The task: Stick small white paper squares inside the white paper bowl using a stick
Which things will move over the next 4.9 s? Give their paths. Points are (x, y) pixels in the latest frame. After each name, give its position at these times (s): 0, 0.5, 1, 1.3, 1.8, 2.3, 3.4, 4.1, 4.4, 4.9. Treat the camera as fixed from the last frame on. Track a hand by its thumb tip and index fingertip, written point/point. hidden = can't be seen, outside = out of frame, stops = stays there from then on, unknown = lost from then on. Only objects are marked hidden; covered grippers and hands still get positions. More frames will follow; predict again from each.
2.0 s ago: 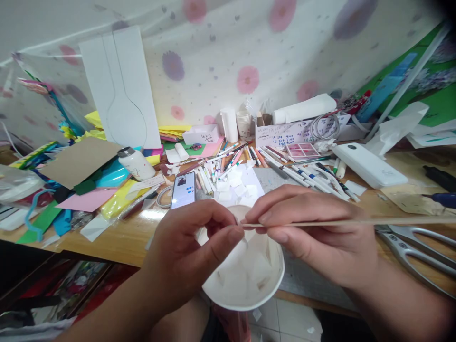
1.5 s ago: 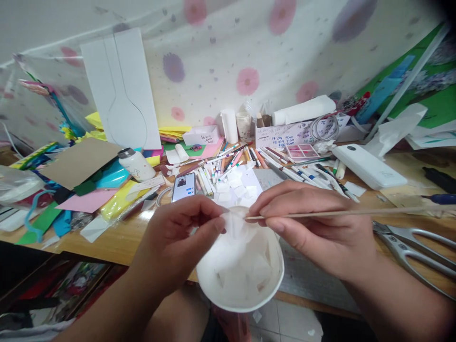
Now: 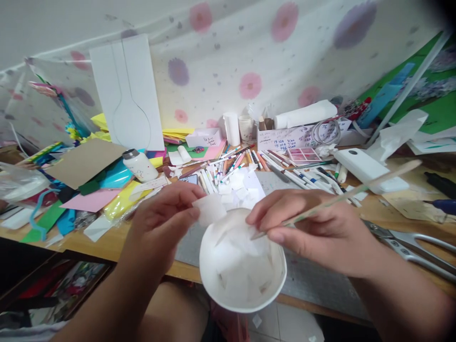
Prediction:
flat wooden stick with green print: (335, 200) (333, 198) (332, 199) (347, 207) (351, 217) (346, 217) (348, 216) stops
small white paper square: (209, 209) (242, 213) (233, 227) (237, 237) (237, 240) (235, 244) (233, 243) (233, 244) (233, 245) (233, 248)
left hand: (198, 207)/(197, 218) (240, 221)/(239, 227) (241, 231)/(238, 221) (241, 227)/(240, 234) (244, 228)/(239, 232) (245, 227)/(237, 233) (247, 227)/(238, 235) (247, 224)/(236, 228) (248, 225)/(235, 231) (245, 227)/(234, 232)
right hand: (265, 228)/(265, 237) (270, 232)/(266, 232) (272, 237)/(266, 235) (269, 233)/(262, 228) (269, 235)/(262, 233) (267, 237)/(260, 235) (272, 234)/(265, 230) (270, 233)/(262, 229) (271, 232)/(263, 233) (271, 237)/(261, 235)

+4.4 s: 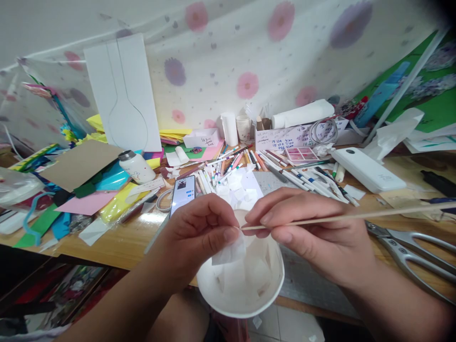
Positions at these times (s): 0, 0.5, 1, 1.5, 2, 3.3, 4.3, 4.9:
small white paper square: (229, 249) (228, 252) (228, 253) (229, 254) (233, 249) (236, 246) (233, 240) (231, 238)
left hand: (244, 229)/(231, 235) (241, 230)/(231, 235) (239, 231)/(232, 234) (240, 235)/(234, 239) (236, 235)/(232, 239) (238, 232)/(237, 236) (241, 233)/(242, 228) (239, 229)/(237, 230)

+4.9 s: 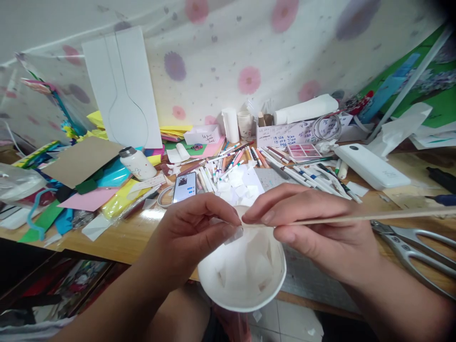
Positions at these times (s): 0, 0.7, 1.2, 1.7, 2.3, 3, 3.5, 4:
flat wooden stick with green print: (353, 219) (352, 224) (348, 229) (349, 228) (351, 226) (350, 227) (347, 228) (346, 227)
left hand: (241, 224)/(239, 225) (246, 230)/(240, 230) (246, 231)/(240, 231) (247, 232)/(240, 231) (247, 229)/(241, 231) stops

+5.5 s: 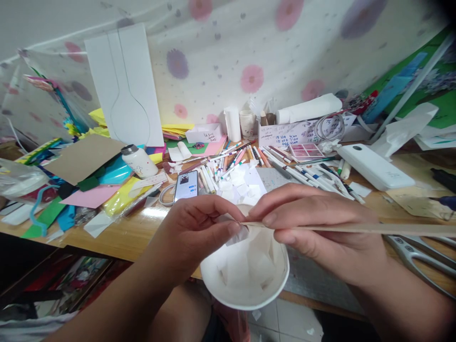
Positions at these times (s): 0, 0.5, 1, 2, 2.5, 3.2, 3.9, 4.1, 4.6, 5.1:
left hand: (248, 226)/(243, 228) (248, 227)/(242, 227) (248, 227)/(243, 228) (249, 227)/(244, 228) (247, 224)/(244, 227) (247, 227)/(246, 228) (249, 228)/(239, 229) (252, 230)/(235, 227) stops

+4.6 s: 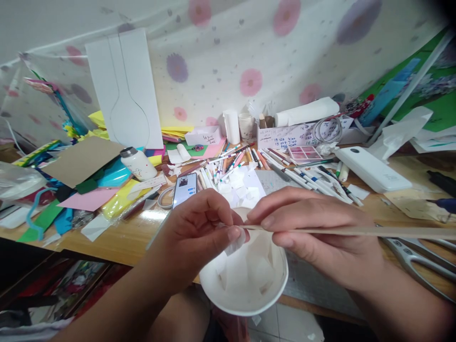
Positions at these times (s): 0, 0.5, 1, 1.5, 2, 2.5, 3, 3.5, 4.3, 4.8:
flat wooden stick with green print: (355, 231) (356, 231) (352, 231) (350, 231) (350, 231) (351, 230) (352, 230) (350, 228) (349, 211) (346, 209)
left hand: (245, 229)/(232, 231) (250, 229)/(232, 233) (247, 229)/(231, 233) (248, 232)/(231, 235) (248, 232)/(233, 235) (248, 231)/(236, 234) (246, 233)/(236, 235) (249, 232)/(234, 237) (244, 231)/(239, 239) (245, 233)/(240, 240)

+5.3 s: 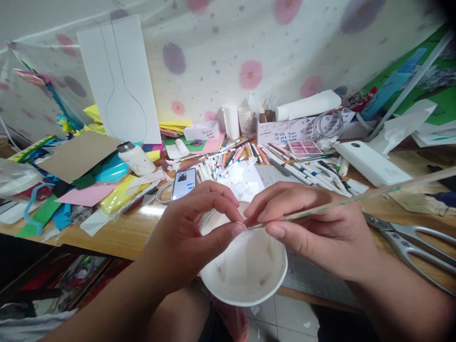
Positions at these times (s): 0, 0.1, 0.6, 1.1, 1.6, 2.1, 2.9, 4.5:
flat wooden stick with green print: (348, 200) (346, 201) (342, 195) (342, 186) (367, 216) (365, 226) (339, 156) (309, 173)
small white paper square: (240, 231) (240, 230) (242, 229) (234, 217) (242, 211) (245, 210) (220, 221) hidden
left hand: (245, 225)/(238, 233) (246, 225)/(240, 232) (246, 223)/(239, 232) (220, 215)/(218, 223) (240, 215)/(234, 230) (234, 211)/(232, 233) (206, 225)/(201, 246) (219, 228)/(230, 229)
right hand: (263, 231)/(261, 239) (262, 232)/(261, 239) (257, 228)/(260, 234) (258, 209)/(257, 220) (259, 216)/(253, 223) (257, 217)/(246, 222) (268, 183)/(269, 190) (259, 207)/(264, 213)

